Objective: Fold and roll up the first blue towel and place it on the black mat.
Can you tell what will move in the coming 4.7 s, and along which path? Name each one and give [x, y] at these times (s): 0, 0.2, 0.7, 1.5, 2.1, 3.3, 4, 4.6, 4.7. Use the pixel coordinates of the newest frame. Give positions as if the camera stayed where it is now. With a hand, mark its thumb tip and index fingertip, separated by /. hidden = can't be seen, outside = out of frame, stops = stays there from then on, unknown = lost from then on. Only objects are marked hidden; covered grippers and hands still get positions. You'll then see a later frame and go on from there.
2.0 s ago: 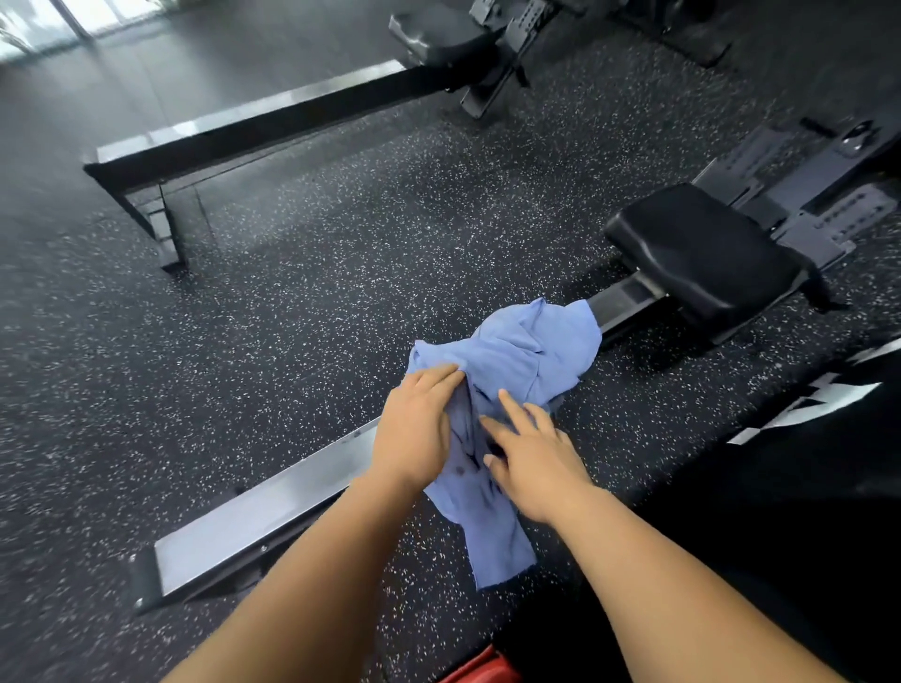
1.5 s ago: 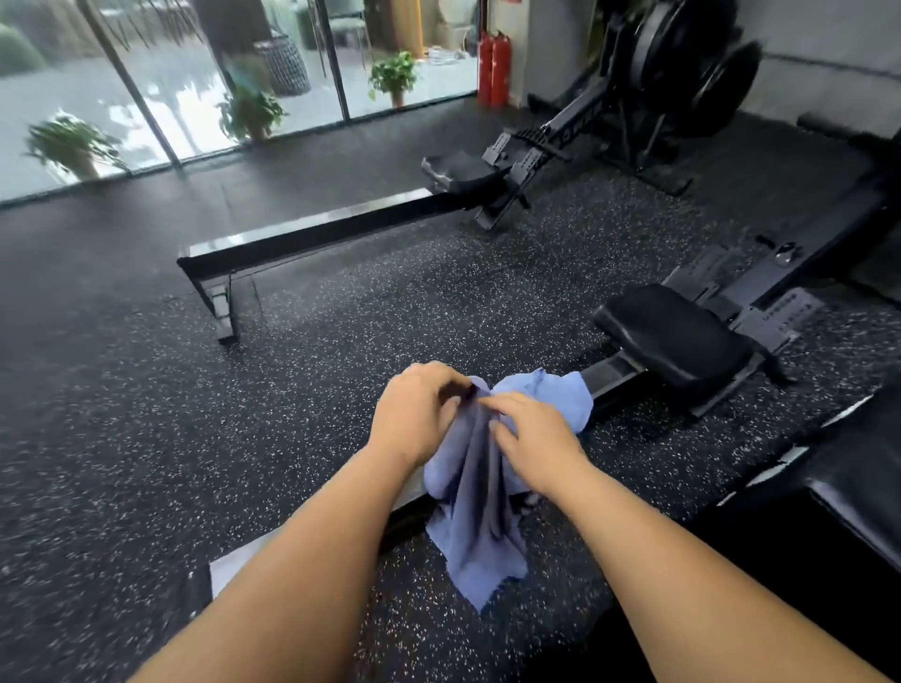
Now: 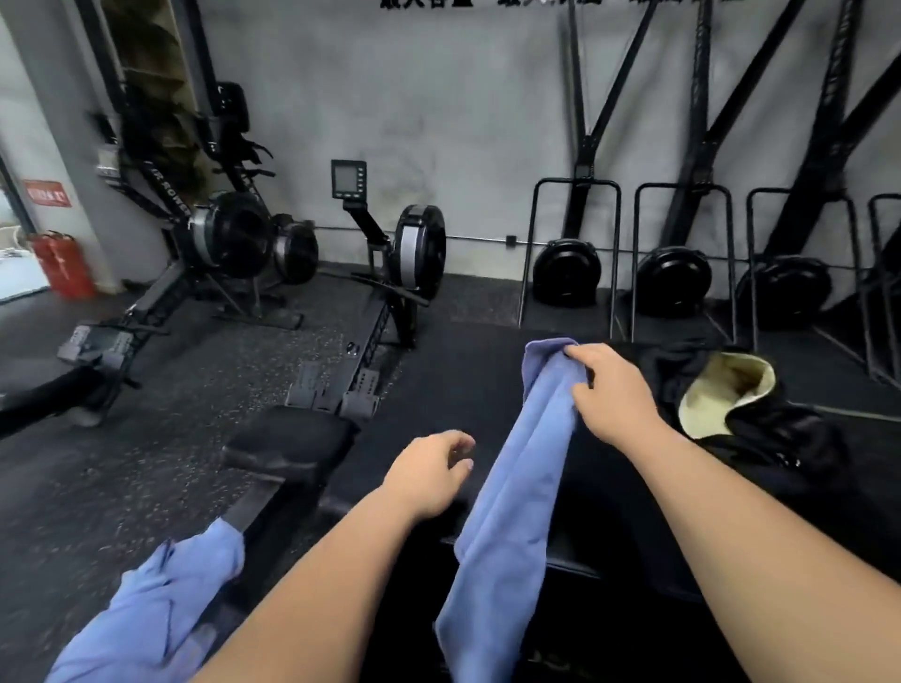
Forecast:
blue towel: [514, 507] [551, 562] [557, 550] [548, 521] [546, 508] [547, 499] [537, 496] stops
left hand: [467, 464]/[470, 445] [509, 537]/[509, 532] [521, 489]/[517, 462] [502, 441]/[490, 414] [516, 418]/[508, 416] [538, 510]/[523, 473] [523, 490]/[515, 468] [520, 517]/[521, 494] [522, 516]/[521, 490]
right hand: [585, 390]/[566, 354] [612, 504]/[601, 500] [620, 505]/[609, 485] [572, 459]/[582, 435] [562, 425]/[574, 406] [589, 494]/[591, 482] [588, 503]/[593, 503] [561, 547]/[561, 521] [574, 518]/[579, 513]

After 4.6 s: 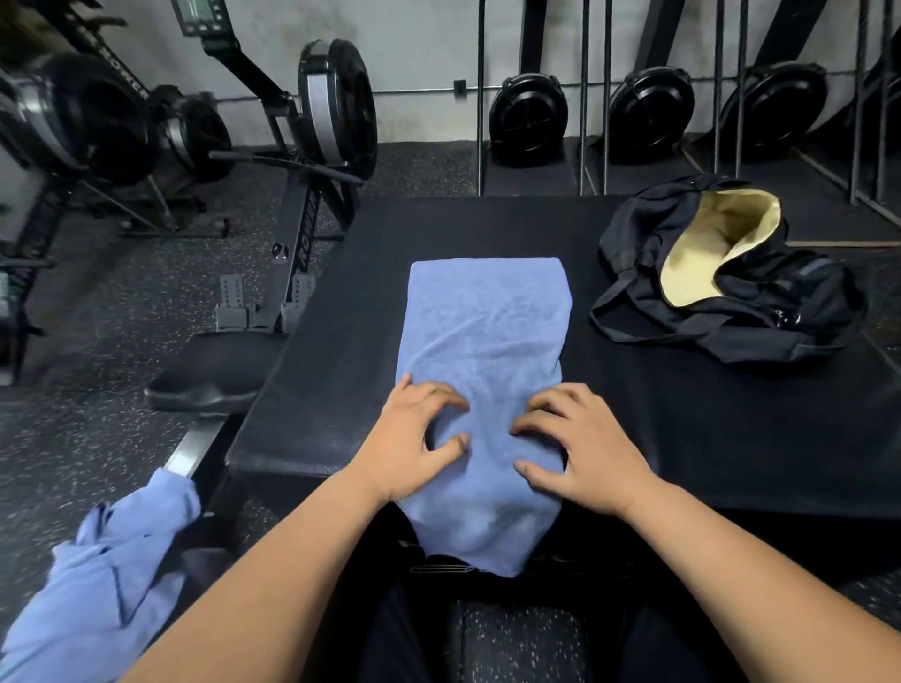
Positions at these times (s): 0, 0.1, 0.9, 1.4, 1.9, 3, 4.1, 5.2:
blue towel: [484, 406] [486, 401] [488, 387] [495, 385] [496, 366] [495, 353] stops
left hand: [466, 437]/[466, 409] [467, 437]/[466, 404] [411, 403]/[420, 386] [446, 414]/[447, 409] [424, 396]/[420, 395] [438, 399]/[432, 397] [458, 402]/[446, 410] [447, 403]/[439, 409]
right hand: [518, 464]/[517, 432] [532, 426]/[539, 419] [521, 440]/[526, 420] [548, 424]/[542, 415] [568, 387]/[576, 403] [549, 406]/[562, 406] [559, 409]/[536, 396] [601, 411]/[564, 376]

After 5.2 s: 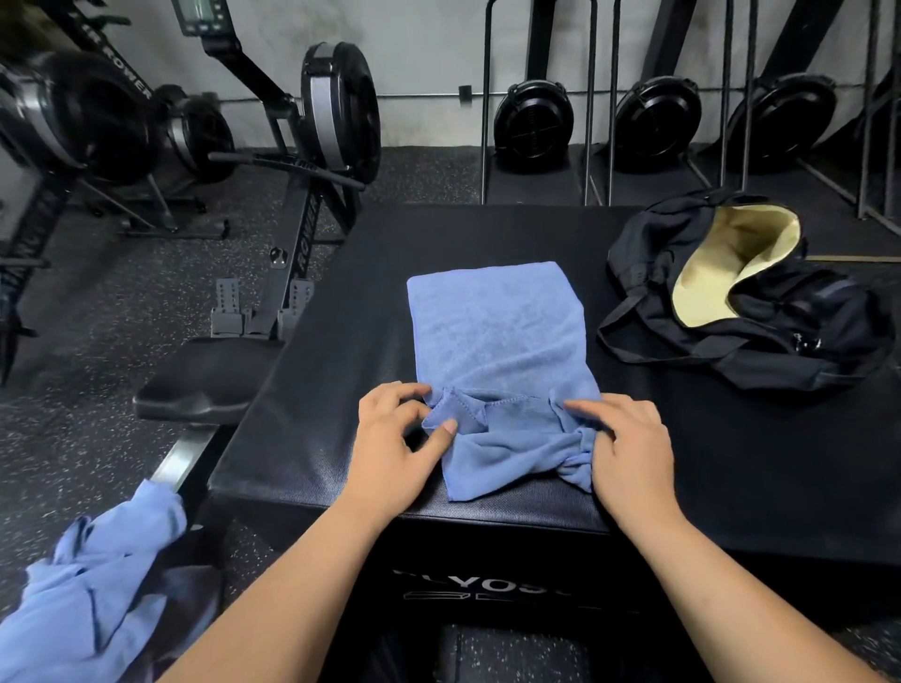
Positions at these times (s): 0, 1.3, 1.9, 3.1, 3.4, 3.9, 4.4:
blue towel: [503, 377] [499, 426] [503, 422] [506, 453] [504, 453] [508, 451] [500, 442]
left hand: [446, 428]/[438, 434] [369, 367]/[372, 376] [423, 417]/[426, 400] [417, 350]/[418, 347] [416, 349]/[416, 352] [422, 349]/[420, 350] [386, 333]/[388, 332]
right hand: [610, 440]/[571, 401] [627, 377]/[612, 345] [592, 416]/[573, 390] [597, 358]/[595, 353] [599, 356]/[599, 355] [606, 357]/[610, 341] [633, 354]/[631, 335]

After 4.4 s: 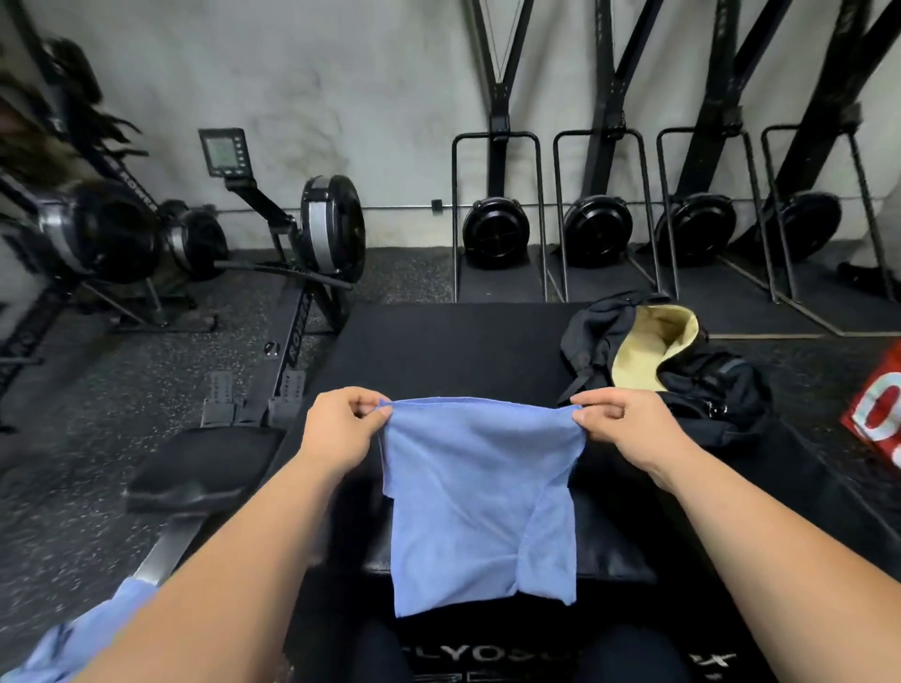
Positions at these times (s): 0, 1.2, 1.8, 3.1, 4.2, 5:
blue towel: [481, 500] [489, 362] [472, 351] [475, 489] [472, 475] [476, 474]
left hand: [385, 414]/[388, 413] [321, 256]/[324, 255] [320, 247]/[321, 246] [383, 387]/[388, 379] [485, 518]/[475, 473] [488, 520]/[474, 472]
right hand: [578, 422]/[575, 407] [622, 250]/[633, 245] [630, 237]/[642, 241] [565, 381]/[566, 372] [537, 543]/[549, 528] [563, 544]/[579, 537]

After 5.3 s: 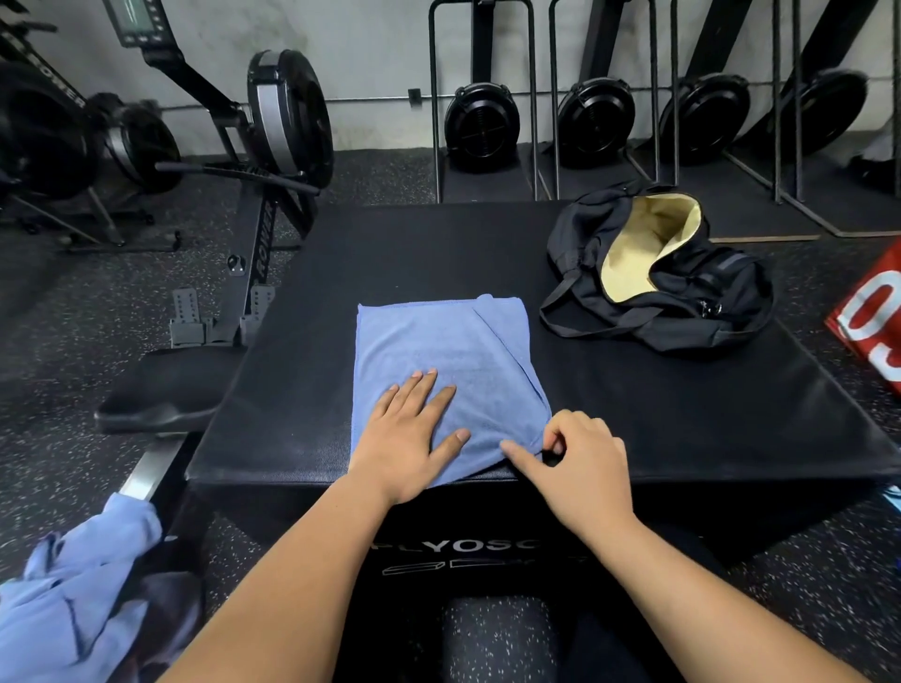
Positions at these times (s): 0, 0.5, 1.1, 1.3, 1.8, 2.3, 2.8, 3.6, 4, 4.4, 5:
blue towel: [448, 383] [447, 385] [456, 389] [454, 388] [454, 392] [455, 385] [456, 382] [464, 395] [463, 382] [463, 377] [464, 400]
left hand: [462, 428]/[449, 382] [464, 434]/[448, 381] [467, 439]/[451, 383] [472, 451]/[453, 385] [445, 385]/[425, 355] [444, 384]/[419, 347] [441, 389]/[429, 371] [426, 506]/[427, 424] [403, 461]/[405, 450] [379, 422]/[375, 426] [359, 456]/[359, 459]
right hand: [511, 446]/[556, 456] [546, 425]/[556, 428] [601, 440]/[581, 425] [579, 426]/[565, 412] [527, 386]/[517, 370] [513, 329]/[520, 312] [485, 378]/[494, 350] [534, 493]/[531, 421] [561, 447]/[561, 437] [577, 418]/[574, 417] [578, 431]/[580, 434]

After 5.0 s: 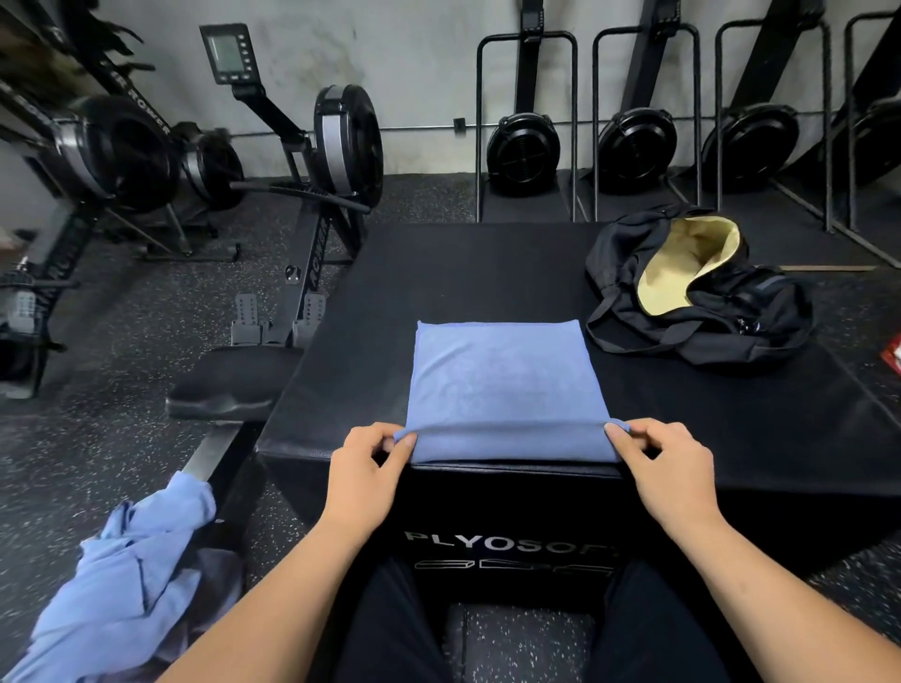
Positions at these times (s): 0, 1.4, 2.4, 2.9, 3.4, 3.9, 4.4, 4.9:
blue towel: [505, 394] [509, 401] [505, 399] [509, 400] [535, 374] [521, 366] stops
left hand: [408, 439]/[409, 442] [432, 393]/[421, 362] [488, 397]/[478, 361] [470, 399]/[456, 368] [469, 397]/[459, 363] [473, 397]/[466, 361] [479, 410]/[476, 375] [482, 416]/[476, 394]
right hand: [613, 430]/[614, 433] [593, 384]/[586, 358] [505, 396]/[511, 364] [540, 390]/[556, 354] [525, 384]/[538, 359] [498, 383]/[511, 352] [533, 407]/[534, 370] [543, 436]/[546, 419]

